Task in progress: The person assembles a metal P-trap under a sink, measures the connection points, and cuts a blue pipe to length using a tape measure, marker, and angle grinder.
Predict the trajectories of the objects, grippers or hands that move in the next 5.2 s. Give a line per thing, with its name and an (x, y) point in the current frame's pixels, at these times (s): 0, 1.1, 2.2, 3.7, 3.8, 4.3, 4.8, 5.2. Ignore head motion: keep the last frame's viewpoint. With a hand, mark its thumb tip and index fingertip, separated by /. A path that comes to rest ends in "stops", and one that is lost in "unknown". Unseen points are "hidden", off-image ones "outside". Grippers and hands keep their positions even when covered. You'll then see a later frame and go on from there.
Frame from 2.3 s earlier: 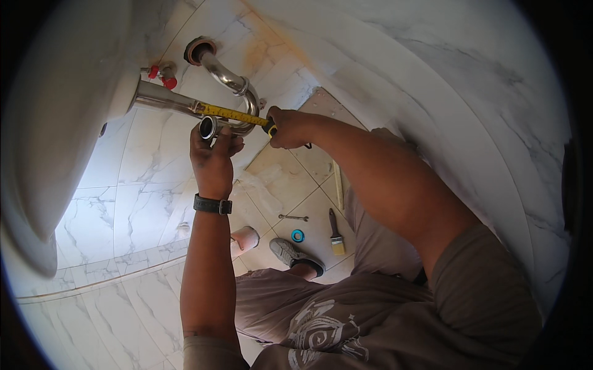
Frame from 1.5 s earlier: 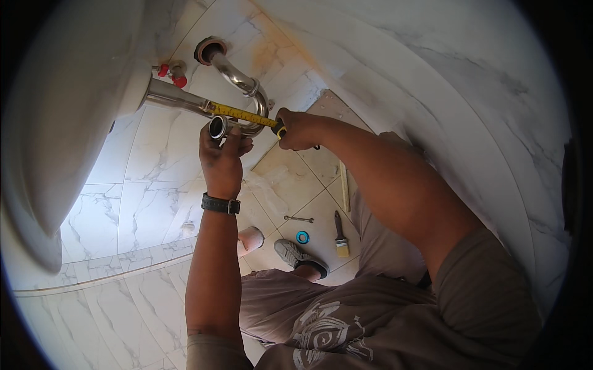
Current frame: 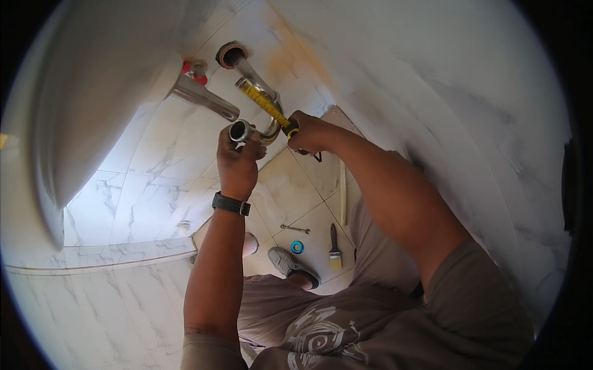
chrome P-trap pipe: (274, 104) (301, 213) (298, 224) stops
yellow and black tape measure: (292, 129) (331, 153) (268, 194) (279, 238) (273, 232) (236, 249) (228, 244) (219, 256)
left hand: (256, 135)/(247, 129) (318, 214)/(303, 202) (216, 303)/(220, 297) (296, 306)/(294, 308) (312, 316)/(312, 314) (399, 341)/(402, 336) (401, 355)/(404, 353) (363, 345)/(362, 348)
right hand: (291, 146)/(293, 127) (319, 155)/(323, 144) (247, 195)/(263, 190) (262, 243)/(274, 237) (257, 239)/(270, 231) (223, 255)/(235, 249) (217, 250)/(226, 243) (205, 266)/(213, 254)

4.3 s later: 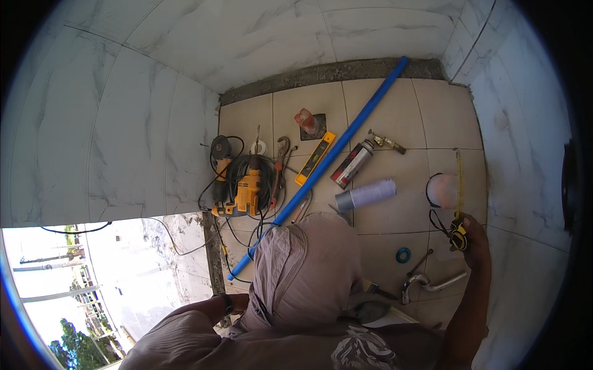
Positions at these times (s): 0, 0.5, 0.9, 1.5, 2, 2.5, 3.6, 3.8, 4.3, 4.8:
yellow and black tape measure: (459, 235) (472, 241) (474, 299) (460, 364) (444, 340) (433, 335) (422, 290) (420, 299) (406, 300) (410, 300)
long blue pipe: (320, 169) (320, 169) (320, 169) (320, 169) (292, 198) (294, 198) (258, 209) (283, 208) (284, 210) (209, 268)
left hand: (253, 312)/(255, 308) (230, 294)/(229, 289) (251, 249)/(246, 240) (262, 249)/(255, 242) (264, 248)/(256, 238) (268, 251)/(262, 244) (228, 271)/(222, 263) (242, 273)/(243, 265) (256, 269)/(256, 264) (215, 277)/(212, 269)
right hand: (466, 218)/(456, 214) (477, 227)/(471, 222) (486, 283)/(484, 268) (479, 361)/(481, 342) (458, 335)/(466, 307) (445, 329)/(453, 303) (431, 276)/(430, 258) (428, 284)/(428, 267) (410, 287)/(416, 269) (413, 286)/(417, 270)

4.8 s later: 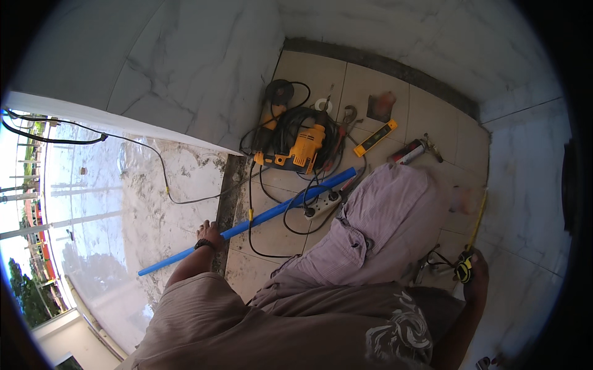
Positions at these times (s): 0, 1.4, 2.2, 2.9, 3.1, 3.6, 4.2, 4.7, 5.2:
yellow and black tape measure: (465, 267) (467, 275) (512, 227) (511, 225) (509, 226) (499, 225) (504, 226) (507, 221) (500, 213)
long blue pipe: (246, 226) (185, 284) (465, 158) (474, 164) (474, 165) (468, 178) (482, 173) (486, 182) (485, 174)
left hand: (219, 237)/(215, 227) (165, 282)/(160, 275) (486, 204)/(473, 181) (476, 203)/(465, 185) (479, 207)/(476, 185) (494, 260)/(520, 195) (494, 236)/(521, 209) (497, 228)/(517, 204) (492, 223)/(509, 205)
right hand: (476, 254)/(466, 248) (482, 266)/(475, 251) (531, 228)/(524, 206) (531, 223)/(522, 204) (530, 225)/(518, 203) (520, 230)/(504, 206) (533, 223)/(511, 208) (531, 228)/(514, 215) (518, 221)/(511, 207)

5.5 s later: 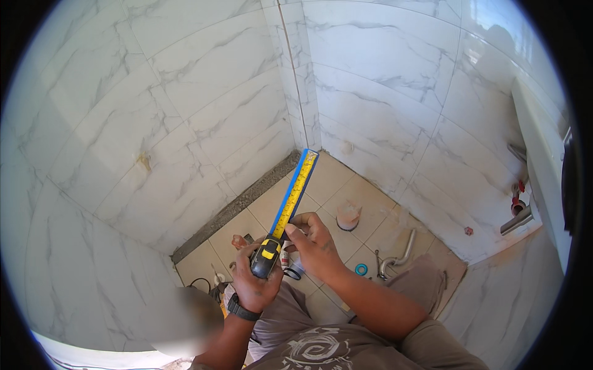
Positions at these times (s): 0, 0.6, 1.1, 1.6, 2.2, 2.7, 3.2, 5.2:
yellow and black tape measure: (266, 257) (272, 253) (290, 259) (289, 260) (291, 262) (292, 263) (301, 262) (277, 265)
long blue pipe: (274, 231) (275, 228) (274, 240) (276, 239) (277, 242) (278, 243) (277, 264) (284, 250)
left hand: (277, 263)/(260, 245) (284, 262)/(267, 241) (278, 243)/(271, 226) (298, 222)/(300, 218) (300, 224)/(302, 218) (303, 227)/(306, 218) (310, 225)/(308, 222) (292, 228)/(292, 225)
right hand: (288, 226)/(291, 223) (292, 200)/(296, 207) (291, 204)/(296, 210) (299, 204)/(304, 212) (301, 204)/(303, 215) (304, 208)/(310, 214) (420, 165)/(416, 163) (548, 261)/(538, 256)

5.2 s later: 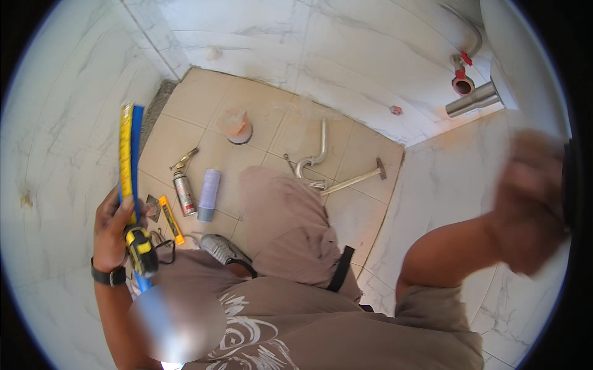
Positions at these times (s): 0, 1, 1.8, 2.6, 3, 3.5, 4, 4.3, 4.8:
yellow and black tape measure: (141, 250) (99, 266) (112, 236) (124, 211) (136, 219) (146, 216) stops
long blue pipe: (139, 227) (112, 293) (102, 229) (118, 197) (126, 226) (139, 234) stops
white marker pen: hidden (194, 251) (194, 251) (197, 245) (158, 140) (160, 163) (178, 112) (128, 122) (130, 122)
left hand: (130, 198)/(138, 188) (76, 221)/(85, 214) (98, 190)/(107, 184) (122, 183)/(130, 183) (128, 183)/(136, 178) (135, 180)/(147, 172) (135, 182)/(145, 176) stops

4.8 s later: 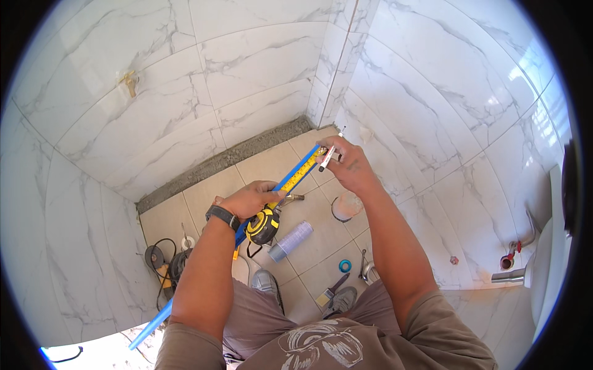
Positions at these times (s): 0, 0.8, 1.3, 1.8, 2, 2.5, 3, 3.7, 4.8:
white marker pen: (330, 154) (336, 128) (311, 140) (308, 141) (307, 142) (307, 141) (316, 128) (317, 190) (301, 193)
left hand: (284, 195)/(285, 197) (288, 188)/(283, 195) (289, 187)/(282, 190) (290, 187)/(283, 193) (290, 185)/(282, 193) (289, 185)/(282, 193) (287, 185)/(279, 192) (280, 181)/(285, 187) (282, 187)/(286, 191)
right hand: (320, 161)/(322, 146) (319, 132)/(321, 131) (300, 149)/(306, 152) (297, 151)/(305, 154) (297, 153)/(305, 154) (297, 150)/(302, 154) (304, 129)/(306, 134) (310, 184)/(307, 189) (292, 186)/(281, 194)

